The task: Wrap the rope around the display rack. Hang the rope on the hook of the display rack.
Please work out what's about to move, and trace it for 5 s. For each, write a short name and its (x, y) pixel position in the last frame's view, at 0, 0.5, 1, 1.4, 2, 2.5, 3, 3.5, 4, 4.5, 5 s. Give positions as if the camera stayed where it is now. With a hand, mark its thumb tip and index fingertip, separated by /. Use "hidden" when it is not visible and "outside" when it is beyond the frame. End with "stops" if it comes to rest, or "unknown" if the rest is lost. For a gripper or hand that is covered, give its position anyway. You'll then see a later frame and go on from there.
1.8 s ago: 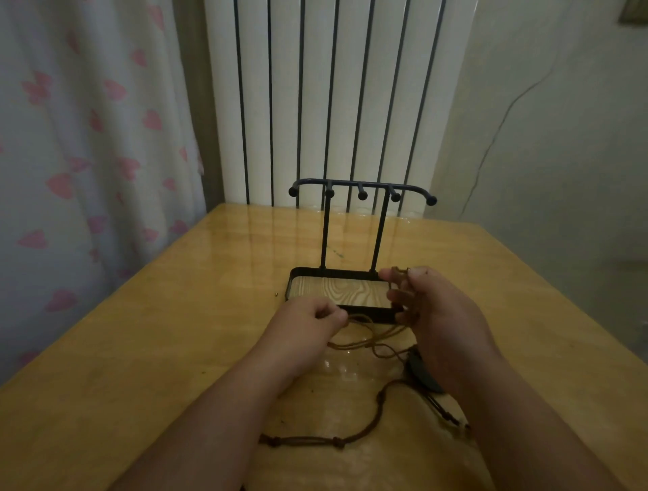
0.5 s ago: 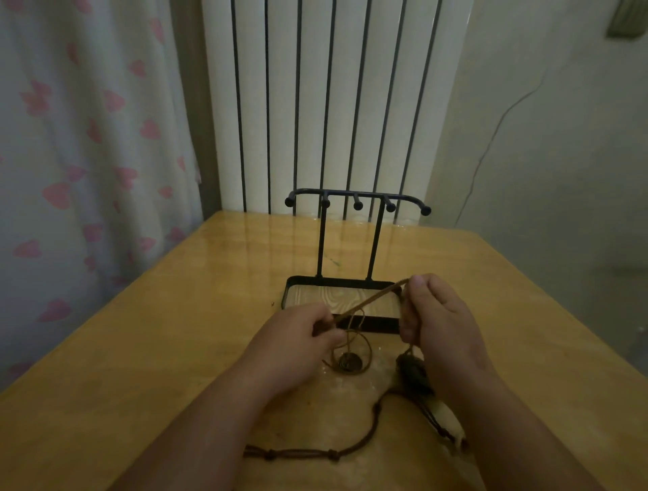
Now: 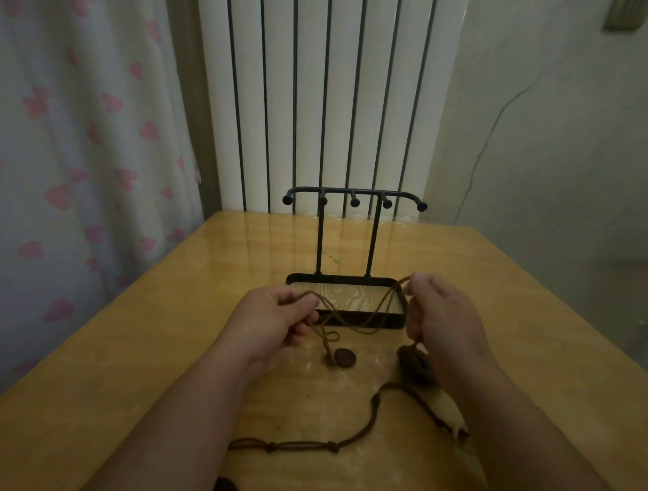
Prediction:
tan cord necklace with round pendant: (370, 322) (335, 327) (352, 316) (361, 318) (328, 305) (339, 241) (310, 204) (316, 185) (378, 175) (400, 194) (403, 200)
left hand: (313, 299)/(322, 303) (322, 287)/(331, 292) (334, 345)/(357, 315) (327, 300)/(332, 305) (321, 280)/(327, 285) (292, 212)/(303, 217) (274, 190)/(284, 188) (275, 184)/(284, 173) (284, 191)/(296, 182) (300, 196)/(301, 189) (299, 193)/(301, 187)
right hand: (417, 274)/(398, 292) (323, 327)/(322, 311) (369, 286)/(356, 289) (383, 286)/(374, 301) (312, 318)/(310, 321) (345, 223)/(331, 244) (325, 186)/(323, 204) (336, 157)/(338, 176) (377, 168)/(376, 176) (409, 180)/(407, 186) (427, 187)/(424, 189)

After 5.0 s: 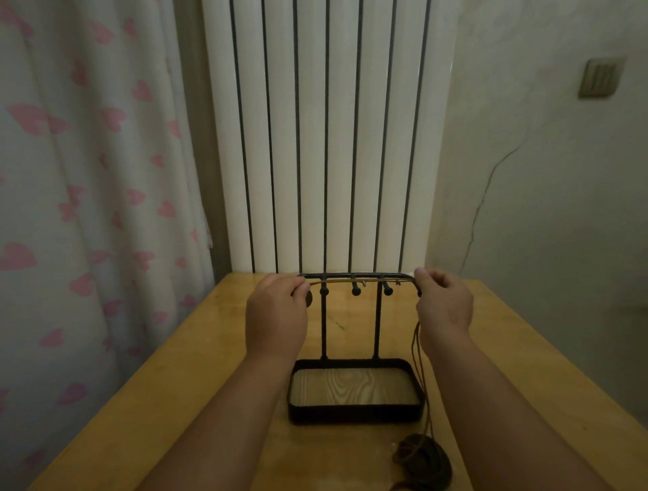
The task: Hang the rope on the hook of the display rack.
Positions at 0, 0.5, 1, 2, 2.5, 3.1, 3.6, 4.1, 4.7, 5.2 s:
tan cord necklace with round pendant: (400, 282) (409, 289) (411, 313) (328, 309) (316, 300) (297, 322) (347, 302) (374, 299) (364, 305) (363, 300)
left hand: (301, 280)/(303, 272) (293, 309)/(284, 284) (402, 353)/(401, 333) (293, 314)/(298, 325) (267, 289)/(274, 299) (289, 277)/(300, 272) (292, 274)/(297, 285) (294, 280)/(305, 272) (298, 283)/(314, 269) (295, 306)/(271, 269)
right hand: (423, 267)/(420, 270) (419, 309)/(404, 307) (399, 316)/(384, 320) (414, 285)/(403, 281) (415, 283)/(406, 280) (288, 340)/(310, 298) (318, 309)/(337, 299) (367, 296)/(387, 286) (365, 307)/(384, 299) (371, 334)/(385, 310)

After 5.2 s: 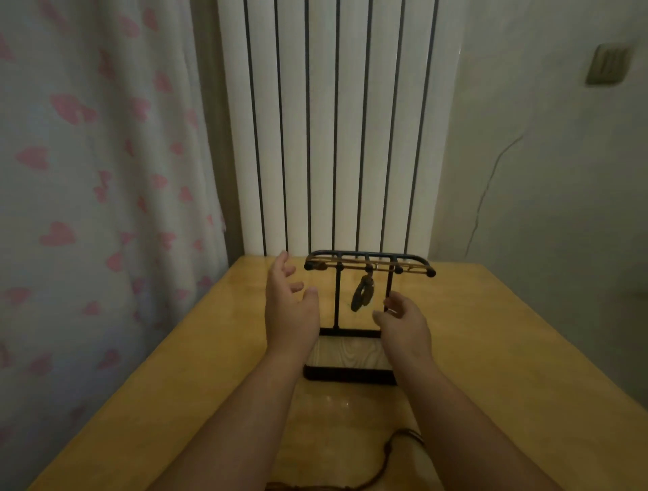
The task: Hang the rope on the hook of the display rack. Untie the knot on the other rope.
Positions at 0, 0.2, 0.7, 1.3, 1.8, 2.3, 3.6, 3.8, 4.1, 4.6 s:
dark brown knotted cord with feather pendant: (379, 476) (379, 476) (376, 473) (308, 383) (358, 382) stops
left hand: (308, 280)/(287, 248) (312, 306)/(311, 293) (395, 431)/(393, 425) (297, 374)/(302, 374) (366, 391)/(370, 387) (358, 370)/(362, 393) (361, 373)/(355, 390) stops
right hand: (377, 307)/(390, 287) (402, 328)/(400, 324) (403, 435)/(401, 427) (402, 376)/(389, 390) (381, 372)/(366, 376) (365, 369)/(359, 379) (365, 372)/(365, 391) stops

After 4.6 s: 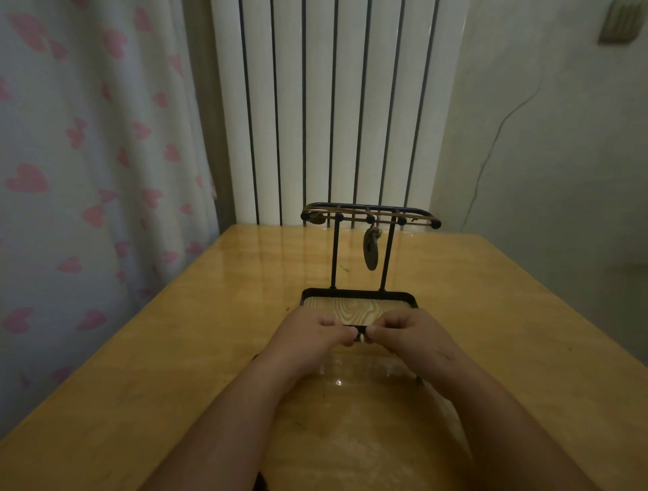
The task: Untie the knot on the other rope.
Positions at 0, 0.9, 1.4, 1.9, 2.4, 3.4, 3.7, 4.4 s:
dark brown knotted cord with feather pendant: (361, 334) (360, 335) (359, 335) (356, 333) (352, 336) (324, 360) (328, 368) (327, 371)
left hand: (357, 324)/(355, 340) (356, 325)/(354, 340) (356, 325)/(356, 339) (340, 331)/(349, 337) (344, 332)/(350, 341) (341, 345)/(353, 342) (348, 355)/(354, 344) (352, 355)/(351, 336)
right hand: (365, 322)/(365, 341) (368, 321)/(368, 341) (368, 322)/(367, 343) (389, 327)/(373, 333) (365, 341)/(360, 346) (353, 338)/(355, 331) (358, 335)/(359, 335) (359, 341)/(363, 346)

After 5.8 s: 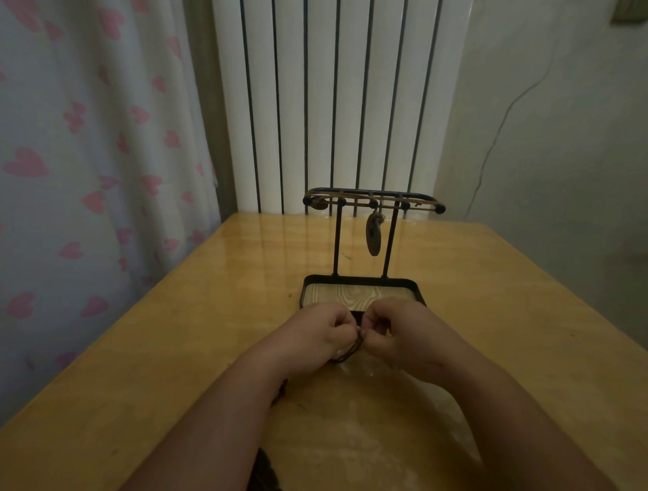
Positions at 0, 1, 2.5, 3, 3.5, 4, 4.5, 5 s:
left hand: (357, 326)/(362, 336) (351, 322)/(361, 333) (357, 318)/(360, 329) (354, 323)/(360, 332) (359, 321)/(364, 331) (354, 326)/(360, 334) (363, 313)/(367, 332) (357, 321)/(363, 332)
right hand: (359, 331)/(361, 335) (357, 327)/(361, 328) (361, 310)/(363, 322) (361, 324)/(362, 328) (361, 314)/(364, 322) (362, 329)/(361, 329) (364, 319)/(369, 325) (360, 322)/(358, 323)

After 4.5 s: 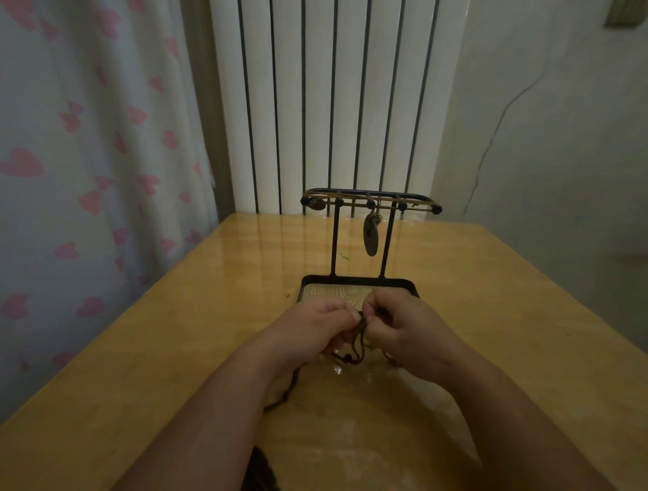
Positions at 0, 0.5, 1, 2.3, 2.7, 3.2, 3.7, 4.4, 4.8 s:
dark brown knotted cord with feather pendant: (350, 356) (351, 359) (352, 358) (352, 360) (354, 363) (363, 359) (352, 355) (358, 357) (368, 362)
left hand: (359, 312)/(363, 332) (354, 321)/(360, 331) (351, 320)/(354, 336) (347, 322)/(349, 337) (351, 320)/(358, 333) (354, 324)/(357, 335) (350, 305)/(359, 307) (356, 309)/(361, 320) (344, 288)/(351, 312)
right hand: (361, 318)/(365, 325) (357, 321)/(355, 323) (368, 323)/(366, 329) (369, 321)/(365, 326) (376, 311)/(373, 326) (397, 297)/(396, 301) (373, 310)/(369, 326) (385, 301)/(372, 306) (367, 336)/(365, 339)

